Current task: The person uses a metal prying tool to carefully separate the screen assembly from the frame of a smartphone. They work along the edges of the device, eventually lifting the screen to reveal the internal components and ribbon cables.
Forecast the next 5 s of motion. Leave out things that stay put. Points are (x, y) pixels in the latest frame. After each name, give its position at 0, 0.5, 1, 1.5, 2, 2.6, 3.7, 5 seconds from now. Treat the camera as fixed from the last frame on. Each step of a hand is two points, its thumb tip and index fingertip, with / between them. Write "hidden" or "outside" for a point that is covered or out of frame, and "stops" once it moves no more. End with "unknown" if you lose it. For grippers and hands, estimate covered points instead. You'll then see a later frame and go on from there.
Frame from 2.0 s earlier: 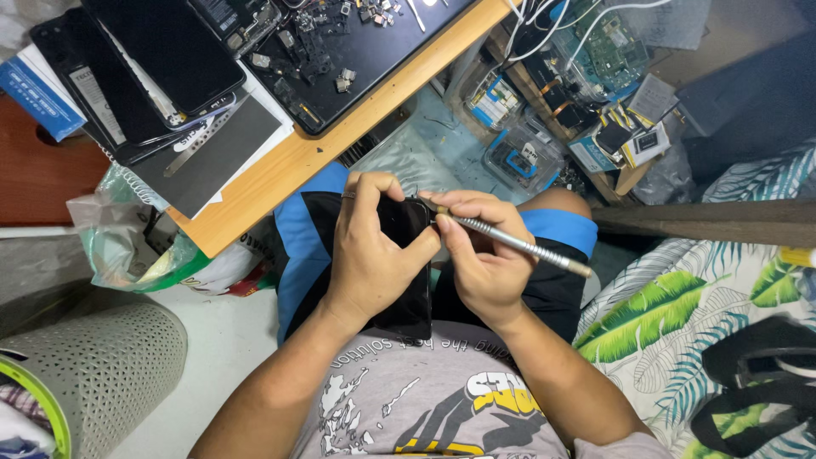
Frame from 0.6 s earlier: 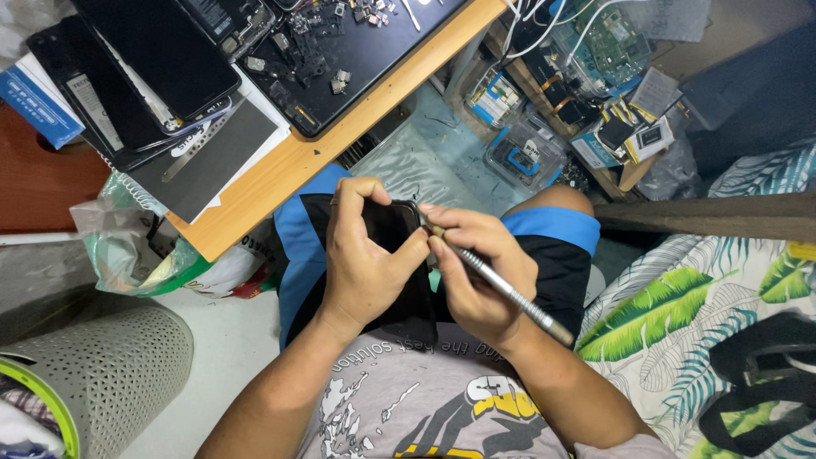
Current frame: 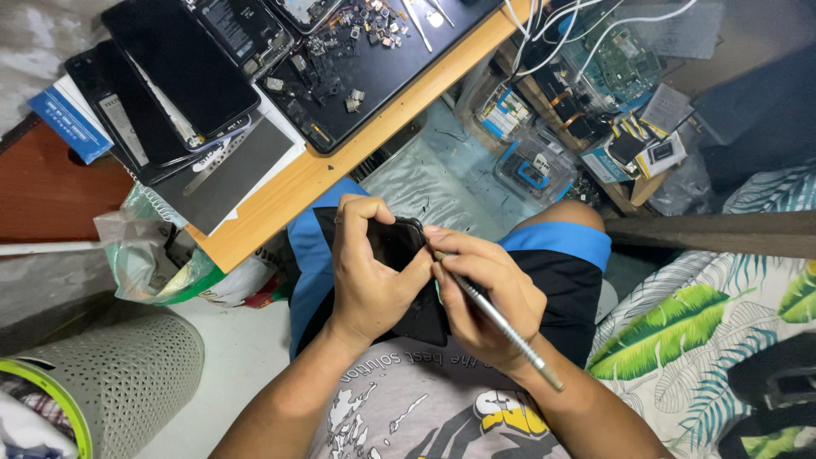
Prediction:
black smartphone: (412, 280) (414, 278) (414, 278) (413, 279) (415, 279) (413, 265) (400, 259) (396, 258)
silver metal prying tool: (495, 316) (495, 319) (512, 290) (512, 292) (501, 307) (503, 306) (490, 317) (495, 311)

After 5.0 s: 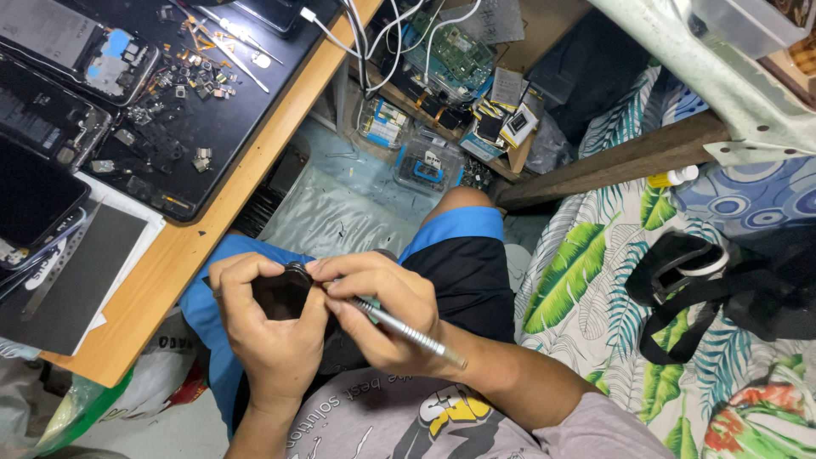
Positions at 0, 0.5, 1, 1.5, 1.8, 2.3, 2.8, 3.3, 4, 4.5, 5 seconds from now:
black smartphone: (291, 306) (318, 323) (325, 334) (327, 340) (326, 343) (323, 342) (320, 344) stops
silver metal prying tool: (393, 323) (404, 308) (403, 281) (401, 272) (401, 280) (395, 309) (393, 332) (396, 322) (398, 315) stops
left hand: (315, 278)/(274, 271) (326, 278)/(280, 268) (328, 283)/(286, 271) (330, 291)/(288, 276) (332, 300)/(288, 281) (298, 288)/(287, 287) stops
right hand: (335, 299)/(340, 291) (341, 289)/(341, 277) (346, 284)/(342, 273) (347, 286)/(345, 272) (342, 293)/(341, 282) (337, 309)/(337, 298) (333, 319)/(335, 307) (337, 319)/(340, 308) (342, 315)/(344, 307) stops

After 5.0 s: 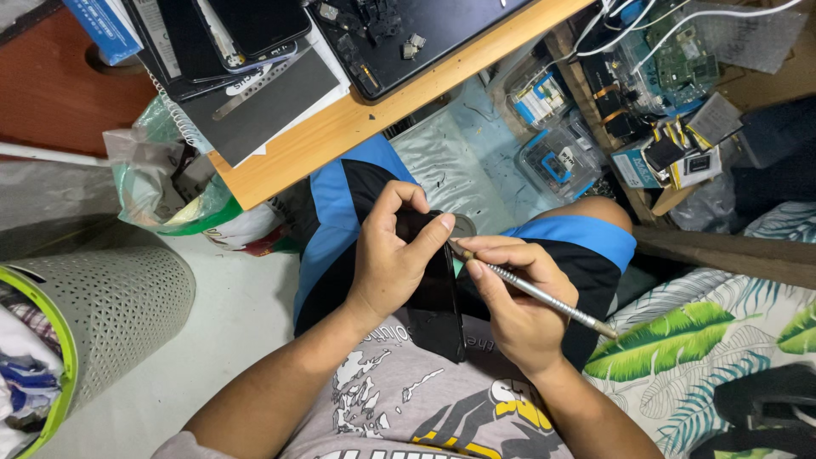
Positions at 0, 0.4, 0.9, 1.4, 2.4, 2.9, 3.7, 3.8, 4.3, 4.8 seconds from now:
silver metal prying tool: (534, 291) (527, 301) (523, 306) (521, 321) (513, 339) (513, 349) (514, 358) stops
left hand: (448, 219)/(427, 213) (449, 220)/(426, 212) (451, 222)/(427, 211) (449, 217)/(428, 211) (443, 213)/(422, 207) (441, 211)/(422, 205) stops
right hand: (474, 264)/(482, 255) (470, 266)/(481, 260) (469, 267)/(478, 259) (468, 276)/(477, 268) (459, 290)/(476, 283) (458, 297)/(477, 291) (459, 307)/(476, 301) (459, 308)/(478, 303) (461, 298)/(477, 295) (462, 302)/(478, 299)

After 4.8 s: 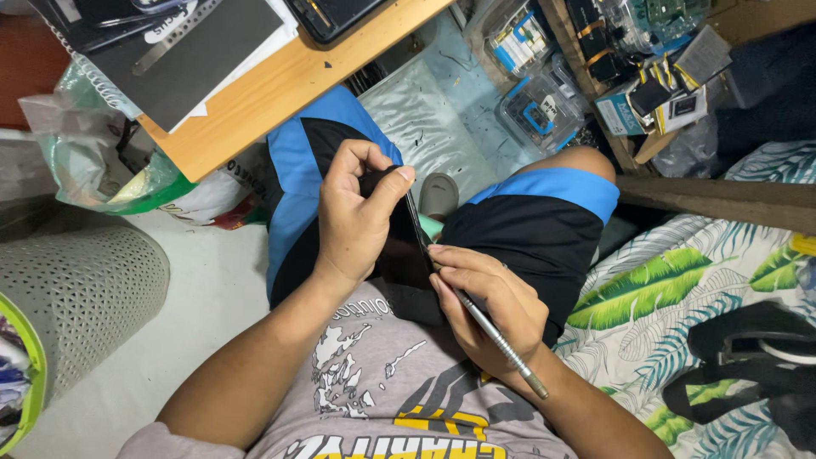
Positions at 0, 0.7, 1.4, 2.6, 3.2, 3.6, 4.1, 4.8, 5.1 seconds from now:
black smartphone: (404, 246) (401, 240) (399, 182) (388, 170) (391, 172) (398, 184) (400, 191) (413, 208) (409, 199)
silver metal prying tool: (490, 329) (489, 331) (503, 305) (496, 294) (505, 286) (489, 293) (491, 295) (498, 282) (499, 289)
left hand: (409, 171)/(388, 168) (401, 162)/(380, 163) (391, 80)/(368, 82) (367, 73)/(349, 80) (369, 75)/(351, 82) (384, 87)/(366, 92) (392, 99)/(370, 103) (411, 119)/(389, 119) (406, 110)/(381, 112)
right hand: (435, 273)/(451, 270) (434, 275)/(452, 274) (444, 241)/(462, 236) (440, 232)/(457, 230) (441, 234)/(457, 228) (437, 226)/(454, 223) (435, 226)/(453, 222) (436, 217)/(458, 211) (438, 225)/(460, 219)

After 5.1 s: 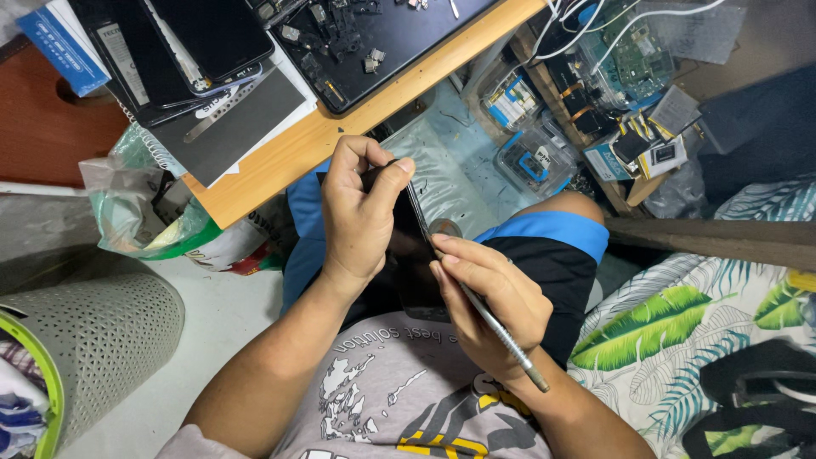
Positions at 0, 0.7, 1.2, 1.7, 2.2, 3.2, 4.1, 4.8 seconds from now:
black smartphone: (411, 240) (401, 226) (395, 202) (385, 189) (398, 204) (397, 204) (400, 290) (412, 300)
silver metal prying tool: (491, 320) (493, 332) (499, 331) (504, 328) (501, 332) (509, 315) (544, 262) (551, 288)
left hand: (407, 163)/(386, 165) (390, 146)/(369, 148) (375, 120)/(357, 123) (359, 103)/(343, 108) (375, 120)/(357, 122) (374, 116)/(358, 121) (424, 231)/(399, 215) (450, 271)/(419, 245)
right hand: (436, 262)/(453, 257) (438, 274)/(455, 272) (443, 274)/(460, 272) (450, 275)/(463, 273) (448, 274)/(463, 272) (454, 270)/(464, 265) (483, 234)/(495, 223) (482, 272)/(501, 264)

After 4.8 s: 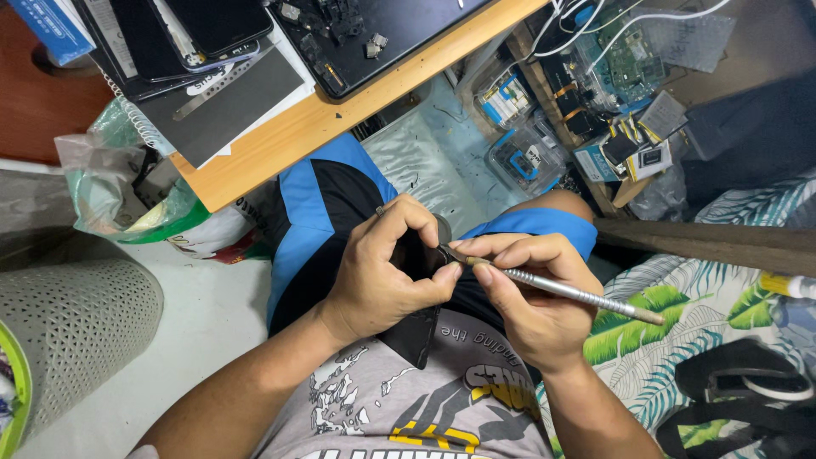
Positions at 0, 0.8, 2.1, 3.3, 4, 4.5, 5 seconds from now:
black smartphone: (414, 296) (424, 251) (415, 242) (421, 246) (425, 254) stops
silver metal prying tool: (555, 287) (573, 318) (551, 291) (539, 320) (522, 309) (536, 289) (539, 286)
left hand: (453, 267)/(424, 240) (458, 272)/(411, 177) (450, 267)/(405, 182) (449, 273)/(413, 195) (453, 283)/(421, 206) stops
right hand: (486, 270)/(505, 262) (504, 272)/(528, 270) (496, 269)/(516, 264) (475, 265)/(497, 263) (464, 254)/(486, 248) (474, 252)/(492, 249) (475, 257)/(493, 253)

